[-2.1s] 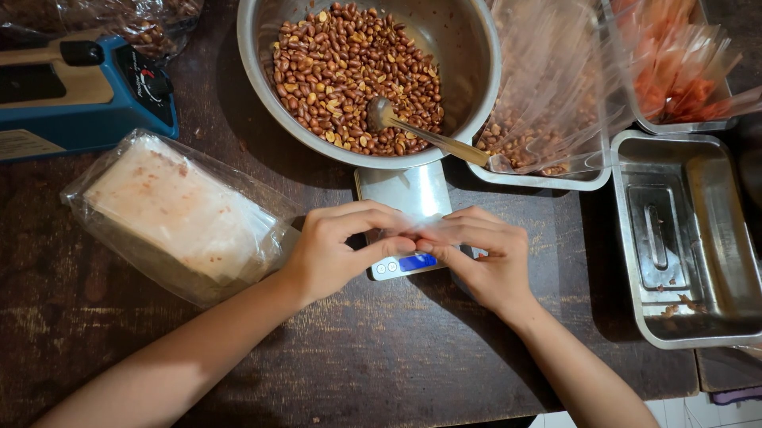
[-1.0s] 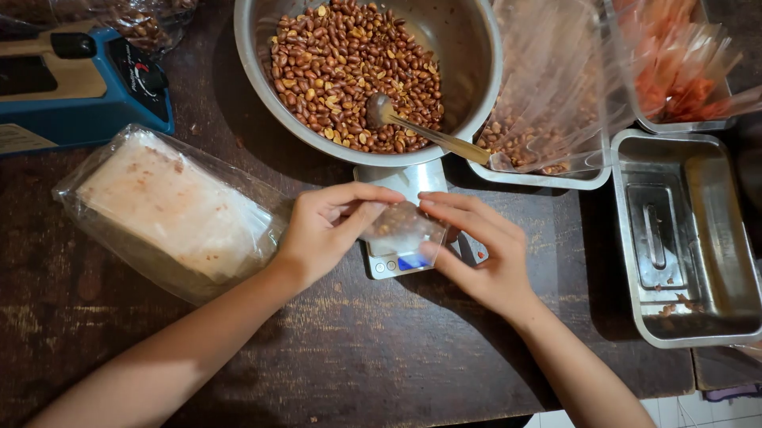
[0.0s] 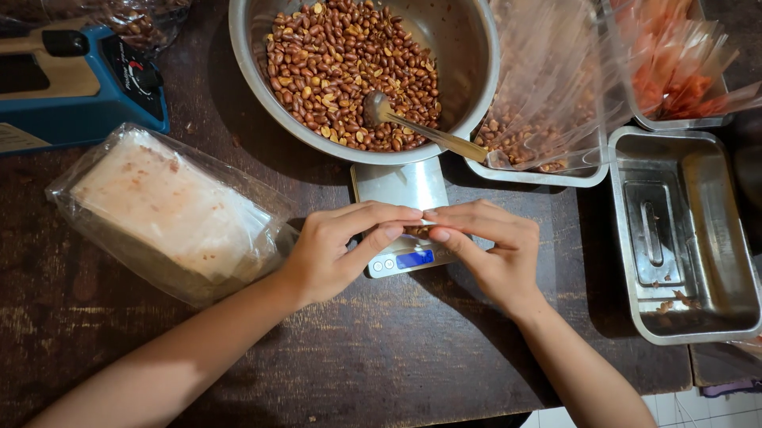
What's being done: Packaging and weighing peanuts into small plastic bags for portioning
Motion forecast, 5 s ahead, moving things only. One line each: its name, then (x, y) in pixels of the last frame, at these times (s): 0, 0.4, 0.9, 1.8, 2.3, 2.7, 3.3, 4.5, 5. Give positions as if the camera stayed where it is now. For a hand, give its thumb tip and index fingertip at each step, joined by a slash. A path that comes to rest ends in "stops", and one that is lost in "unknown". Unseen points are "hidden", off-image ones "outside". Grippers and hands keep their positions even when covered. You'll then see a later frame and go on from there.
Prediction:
small clear plastic bag: (413, 228) (408, 229) (410, 229) (412, 226) (418, 222) (524, 192) (616, 127) (616, 127) hidden
left hand: (397, 223)/(421, 211) (412, 248)/(418, 213) (403, 231)/(414, 211) (428, 280)/(426, 207) (409, 233)/(408, 187) (412, 232)/(416, 207) (410, 228)/(421, 228) (410, 225)/(422, 228) (410, 232)/(420, 236)
right hand: (430, 227)/(426, 222) (429, 229)/(428, 224) (421, 233)/(425, 219) (451, 220)/(436, 215) (425, 235)/(432, 207) (537, 193)/(554, 186) (644, 148)/(647, 147) (625, 178)/(660, 120) (520, 211)/(505, 186)

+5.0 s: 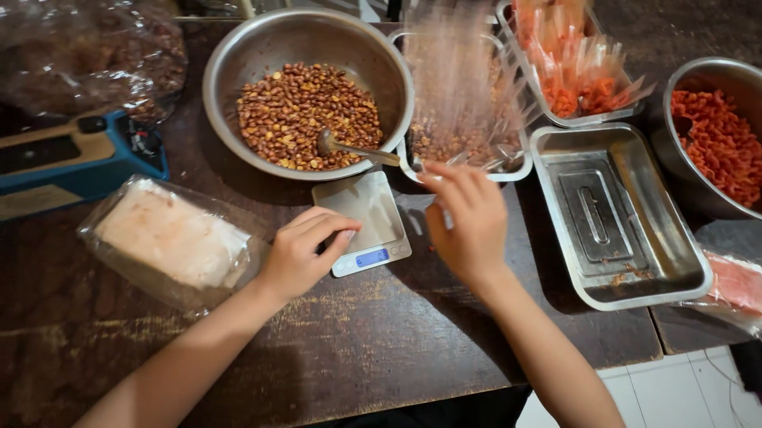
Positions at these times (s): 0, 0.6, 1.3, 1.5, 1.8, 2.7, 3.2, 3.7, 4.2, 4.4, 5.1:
small clear plastic bag: hidden hidden hidden (252, 266) (338, 264) (358, 242) (361, 233) (362, 231) (364, 234) (364, 240) (358, 247)
left hand: (350, 226)/(358, 228) (312, 276)/(317, 270) (256, 295)/(253, 284) (285, 288)/(281, 281) (351, 262)/(341, 255) (366, 243)/(352, 216) (348, 223)/(339, 210) (348, 221)/(339, 208) (346, 221)/(337, 206) (353, 231)/(344, 216) (348, 239)/(341, 222)
right hand: (441, 200)/(417, 179) (359, 250)/(345, 240) (339, 270)/(325, 265) (336, 275)/(327, 264) (351, 264)/(349, 260) (375, 233)/(379, 234) (376, 226)/(382, 212) (383, 225)/(396, 230) (380, 232)/(375, 225) (373, 241)/(368, 228) (369, 243)/(363, 239)

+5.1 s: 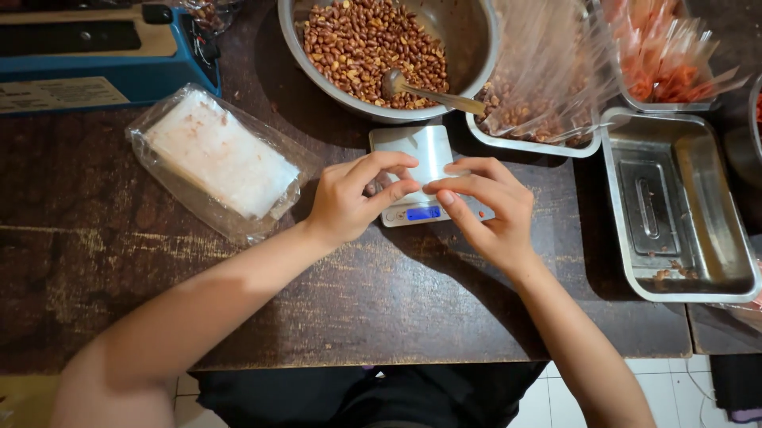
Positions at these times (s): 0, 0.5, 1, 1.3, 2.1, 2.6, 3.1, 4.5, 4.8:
small clear plastic bag: (426, 193) (425, 186) (428, 181) (427, 180) (432, 163) (415, 143) (414, 141) (417, 141) (410, 134)
metal spoon: (432, 95) (432, 95) (432, 95) (432, 95) (432, 95) (429, 92) (424, 66) (449, 63) (505, 51)
left hand: (416, 183)/(412, 163) (417, 182)/(415, 159) (419, 175)/(416, 153) (422, 191)/(413, 149) (424, 164)/(430, 150) (410, 143)/(415, 132) (407, 138)/(410, 131) (407, 142)/(411, 132) (392, 133)/(403, 127)
right hand: (439, 190)/(432, 185) (443, 184)/(430, 181) (440, 188)/(430, 175) (444, 182)/(437, 167) (468, 173)/(435, 162) (470, 91)/(449, 74) (439, 59)/(428, 42) (503, 39)/(498, 19) (573, 15)/outside

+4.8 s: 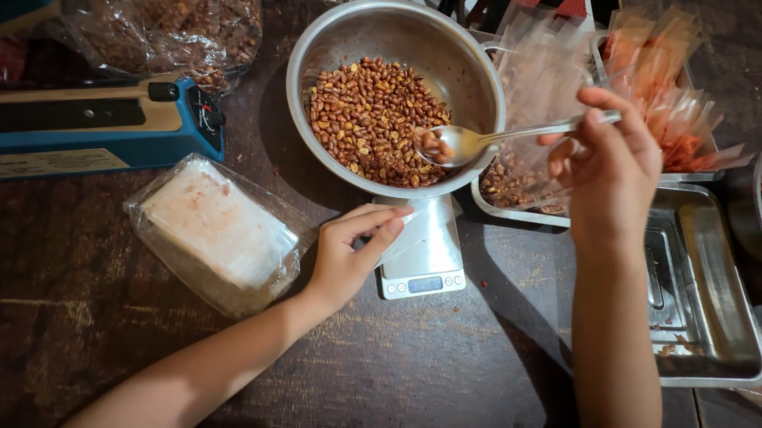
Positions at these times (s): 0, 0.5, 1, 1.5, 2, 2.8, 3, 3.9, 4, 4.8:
small clear plastic bag: (417, 222) (411, 221) (403, 228) (416, 248) (415, 247) (415, 236) (422, 244) (425, 249) (423, 246) (418, 246)
metal spoon: (514, 133) (520, 159) (526, 153) (441, 160) (430, 163) (564, 211) (569, 234) (518, 254) (538, 250) (561, 242)
left hand: (398, 223)/(409, 212) (399, 227)/(407, 210) (398, 223)/(408, 206) (422, 244)/(425, 228) (424, 251)/(426, 231) (416, 237)/(423, 224) (408, 230)/(417, 222) (404, 225)/(419, 224) (403, 226)/(417, 224) (394, 220)/(408, 220)
right hand: (586, 119)/(579, 99) (589, 121)/(576, 108) (617, 125)/(603, 125) (477, 170)/(471, 158) (472, 164)/(461, 158) (630, 222)/(627, 208) (638, 239)/(635, 227) (579, 263)/(572, 240) (603, 257)/(596, 233) (637, 241)/(626, 224)

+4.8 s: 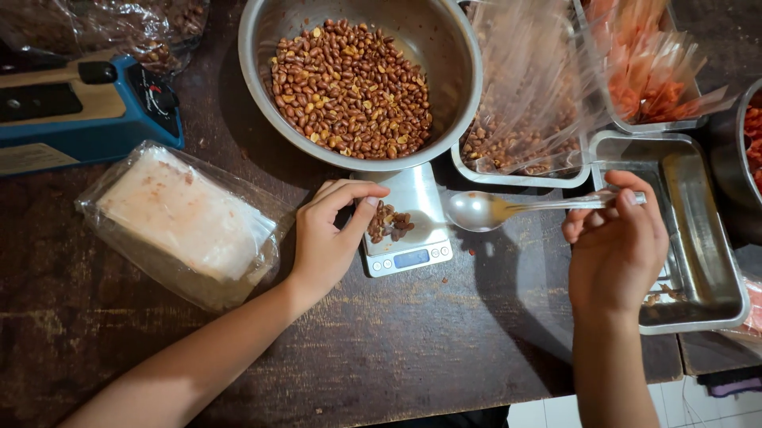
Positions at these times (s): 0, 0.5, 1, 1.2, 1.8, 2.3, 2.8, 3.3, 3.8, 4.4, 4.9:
metal spoon: (544, 204) (407, 132) (381, 132) (392, 125) (487, 177) (564, 197) (511, 218) (567, 204) (503, 163) (388, 131) (422, 138)
right hand: (620, 197)/(609, 180) (449, 151)/(436, 134) (423, 141)/(410, 128) (452, 135)/(440, 126) (555, 192)/(544, 183) (643, 198)/(628, 189) (578, 218)/(556, 206) (644, 203)/(632, 197) (570, 185)/(558, 179) (435, 139)/(421, 128) (490, 146)/(474, 137)

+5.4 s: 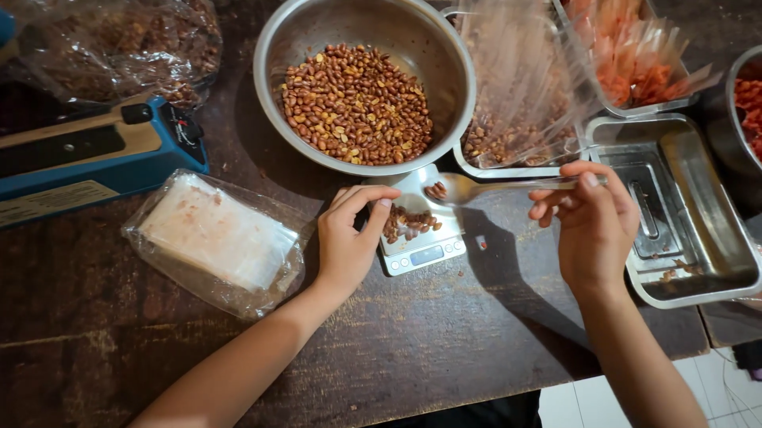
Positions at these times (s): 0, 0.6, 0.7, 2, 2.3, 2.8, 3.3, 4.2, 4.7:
metal spoon: (514, 185) (520, 198) (515, 199) (463, 141) (406, 132) (389, 134) (412, 139) (545, 185) (537, 191)
right hand: (582, 177)/(564, 173) (592, 185)/(569, 181) (583, 187)/(557, 183) (525, 153)/(509, 143) (447, 135)/(431, 123) (428, 134)/(411, 129) (475, 142)/(458, 135) (634, 166)/(602, 170) (619, 169)/(585, 175)

